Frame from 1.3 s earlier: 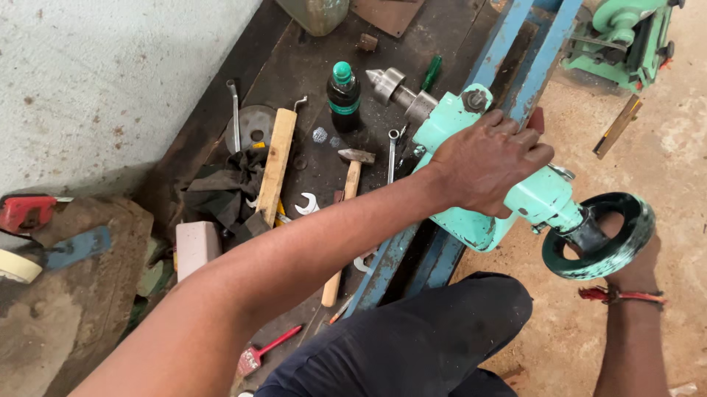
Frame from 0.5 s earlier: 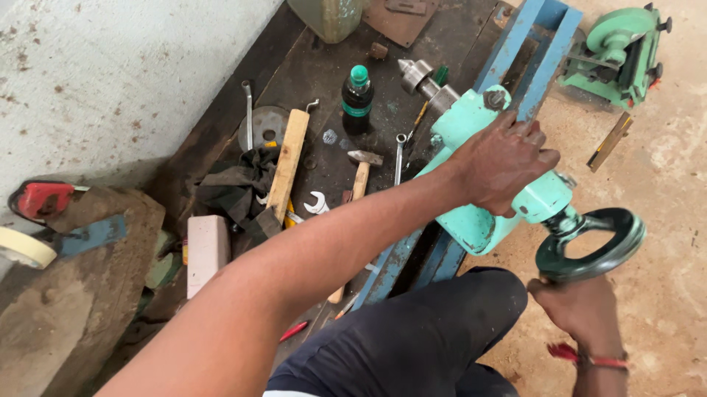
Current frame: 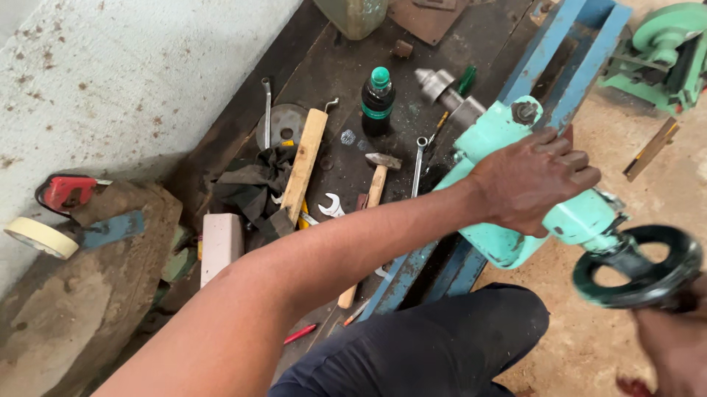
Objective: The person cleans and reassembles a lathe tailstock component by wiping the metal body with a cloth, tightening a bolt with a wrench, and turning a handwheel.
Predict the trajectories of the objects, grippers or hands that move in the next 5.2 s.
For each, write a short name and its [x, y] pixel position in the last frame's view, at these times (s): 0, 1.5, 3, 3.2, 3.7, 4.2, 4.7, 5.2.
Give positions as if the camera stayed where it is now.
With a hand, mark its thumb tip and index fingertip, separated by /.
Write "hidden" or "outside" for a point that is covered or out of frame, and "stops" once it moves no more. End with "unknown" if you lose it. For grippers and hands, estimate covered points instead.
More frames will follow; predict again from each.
mint green lathe tailstock: [525, 176] [526, 179] [535, 183] [533, 182] [532, 180] [538, 179] [537, 178] [541, 183]
black and green handwheel: [637, 267] [650, 248] [664, 246] [661, 252] [658, 250] [668, 246] [659, 241] [663, 278]
small silver open-end wrench: [605, 198] [608, 188] [618, 191] [614, 193] [612, 192] [623, 189] [615, 192] [539, 235]
left hand: [542, 229]/[582, 172] [550, 229]/[573, 167] [556, 221]/[588, 163] [551, 230]/[587, 167] [556, 221]/[600, 162] [557, 222]/[586, 167] [615, 203]/[603, 175] [541, 229]/[551, 220]
right hand: [609, 282]/[628, 288] [618, 293]/[643, 261] [620, 262]/[644, 229] [675, 262]/[703, 232] [654, 228]/[676, 213] [629, 222]/[644, 219] [614, 274]/[657, 237] [545, 258]/[545, 234]

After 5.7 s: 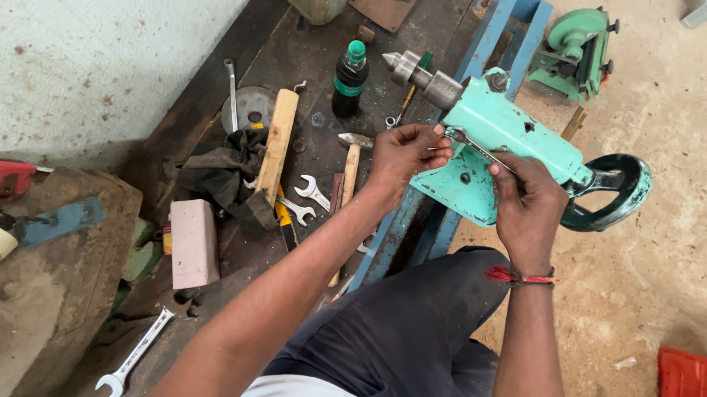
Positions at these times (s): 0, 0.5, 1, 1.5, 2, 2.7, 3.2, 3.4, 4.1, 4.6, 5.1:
mint green lathe tailstock: [506, 141] [506, 141] [506, 141] [506, 141] [506, 141] [489, 141] [495, 143] [500, 137] [504, 141] [500, 141] [497, 144]
black and green handwheel: [605, 193] [605, 193] [605, 193] [605, 193] [605, 193] [605, 193] [599, 189] [598, 190] [593, 193] stops
small silver open-end wrench: [486, 153] [480, 143] [467, 137] [465, 138] [478, 100] [584, 166] [586, 145] [589, 145] [595, 146] [592, 151] [585, 151]
left hand: [438, 130]/[441, 136] [440, 135]/[441, 129] [445, 135]/[441, 133] [445, 134]/[441, 134] [444, 131]/[442, 133] [558, 172]/[568, 154] [575, 147]/[557, 127] [573, 143]/[554, 132] [587, 146]/[570, 124] [585, 148]/[563, 135] [580, 152]/[560, 132]
right hand: [494, 165]/[497, 155] [494, 151]/[493, 136] [499, 152]/[485, 144] [505, 153]/[485, 142] [516, 95]/[499, 89] [602, 216]/[622, 190] [618, 201]/[629, 206] unknown

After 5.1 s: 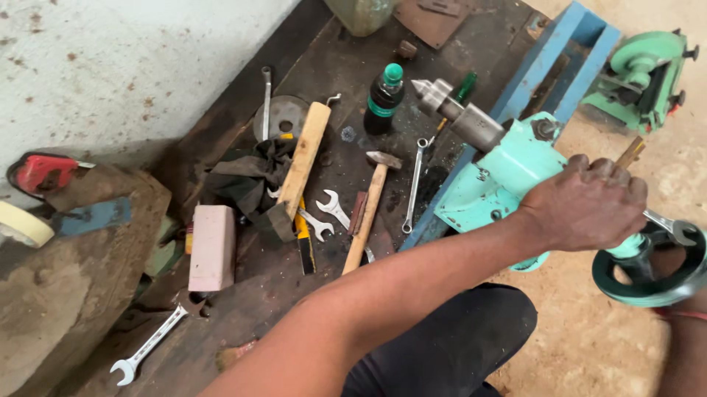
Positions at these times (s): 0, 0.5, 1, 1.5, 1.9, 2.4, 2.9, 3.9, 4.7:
mint green lathe tailstock: [544, 185] [548, 180] [544, 184] [545, 187] [546, 186] [542, 186] [540, 189] [533, 188] [558, 201]
black and green handwheel: [651, 264] [656, 255] [654, 264] [656, 264] [661, 262] [656, 265] [656, 269] [652, 270] outside
small silver open-end wrench: [651, 216] [658, 208] [654, 219] [654, 218] [655, 216] [648, 218] [650, 221] [639, 218] [525, 259]
left hand: [644, 216]/[621, 189] [645, 206]/[620, 178] [645, 218]/[622, 188] [643, 219]/[619, 193] [642, 218]/[616, 194] [638, 222]/[615, 194] [644, 226]/[622, 191] [632, 221]/[605, 197] [517, 274]/[502, 273]
right hand: [651, 250]/[663, 250] [637, 249]/[651, 249] [618, 267]/[633, 267] [621, 283]/[637, 285] [630, 255]/[646, 257] [617, 263]/[635, 264] [616, 281]/[635, 284] [622, 261]/[634, 259] [526, 267]/[528, 246]

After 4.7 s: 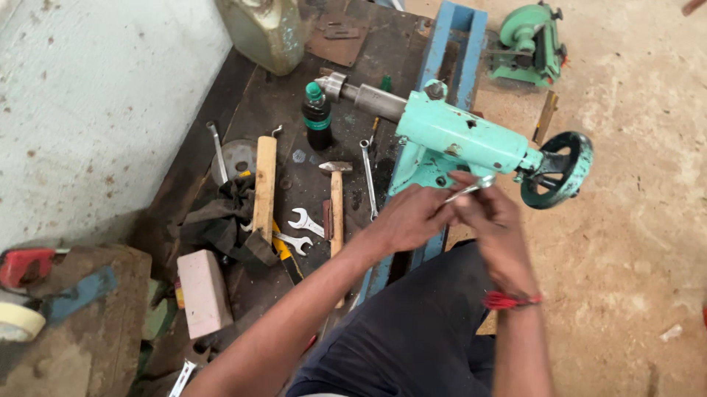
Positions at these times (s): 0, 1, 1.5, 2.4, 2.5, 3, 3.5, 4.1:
mint green lathe tailstock: [458, 137] [458, 137] [458, 137] [458, 137] [448, 128] [465, 140] [457, 144] [456, 154]
black and green handwheel: [557, 170] [557, 170] [557, 170] [557, 170] [557, 170] [565, 171] [561, 168] [558, 188]
small silver open-end wrench: [462, 192] [452, 154] [453, 141] [479, 140] [485, 141] [544, 111] [542, 114] [538, 126]
left hand: [459, 206]/[451, 212] [398, 142]/[402, 141] [402, 140]/[405, 140] [444, 155]/[438, 121] [461, 161]/[466, 136] [521, 126]/[517, 116] [514, 125]/[515, 110] [515, 134]/[512, 117]
right hand: [464, 197]/[460, 181] [464, 159]/[474, 159] [464, 142]/[477, 138] [504, 133]/[514, 131] [513, 145]/[514, 139] [538, 198]/[547, 183] [593, 149]/[603, 155] [576, 179]/[592, 186]

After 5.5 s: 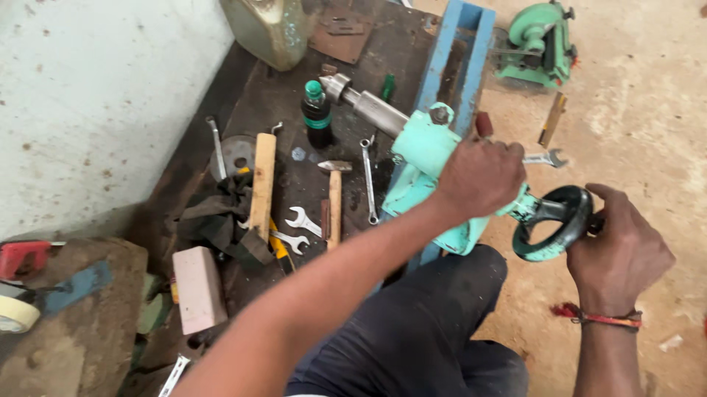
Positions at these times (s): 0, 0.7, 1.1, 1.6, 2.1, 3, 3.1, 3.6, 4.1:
mint green lathe tailstock: [447, 171] [458, 163] [457, 167] [458, 171] [440, 180] [484, 220] stops
black and green handwheel: [552, 224] [548, 238] [555, 232] [564, 196] [533, 201] [602, 253] stops
small silver open-end wrench: [532, 160] [538, 161] [540, 162] [538, 149] [525, 161] [474, 236] [472, 227] [458, 228] [462, 232]
left hand: [518, 166]/[507, 163] [527, 171]/[507, 169] [526, 173]/[509, 174] [514, 158]/[504, 159] [504, 170]/[496, 170] [399, 215]/[401, 218] [393, 207]/[400, 213] [398, 210]/[405, 214] [404, 212]/[407, 219]
right hand: [581, 212]/[597, 193] [540, 236]/[554, 238] [550, 224]/[564, 220] [537, 183]/[556, 176] [499, 224]/[537, 191] [492, 239]/[489, 236] [489, 238]/[487, 233] [475, 239]/[476, 232] [483, 240]/[482, 234]

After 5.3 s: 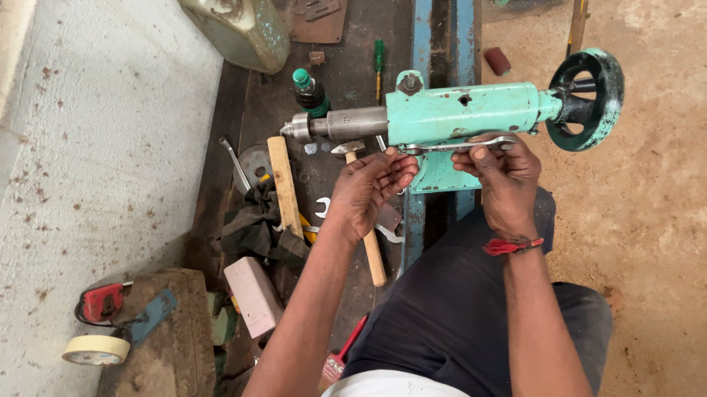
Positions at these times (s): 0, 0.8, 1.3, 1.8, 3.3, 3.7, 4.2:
small silver open-end wrench: [455, 146] [433, 135] [426, 129] [332, 162] [515, 61] [512, 61] [523, 58]
left hand: [390, 149]/[404, 154] [389, 150]/[400, 154] [388, 153]/[401, 158] [374, 178]/[384, 165] [499, 74]/[489, 77] [501, 74]/[489, 80] [509, 70]/[495, 72]
right hand: [477, 147]/[476, 142] [441, 136]/[438, 127] [429, 122]/[426, 121] [345, 173]/[340, 156] [590, 87]/[593, 91] [600, 96]/[615, 97] [586, 98]/[600, 92]

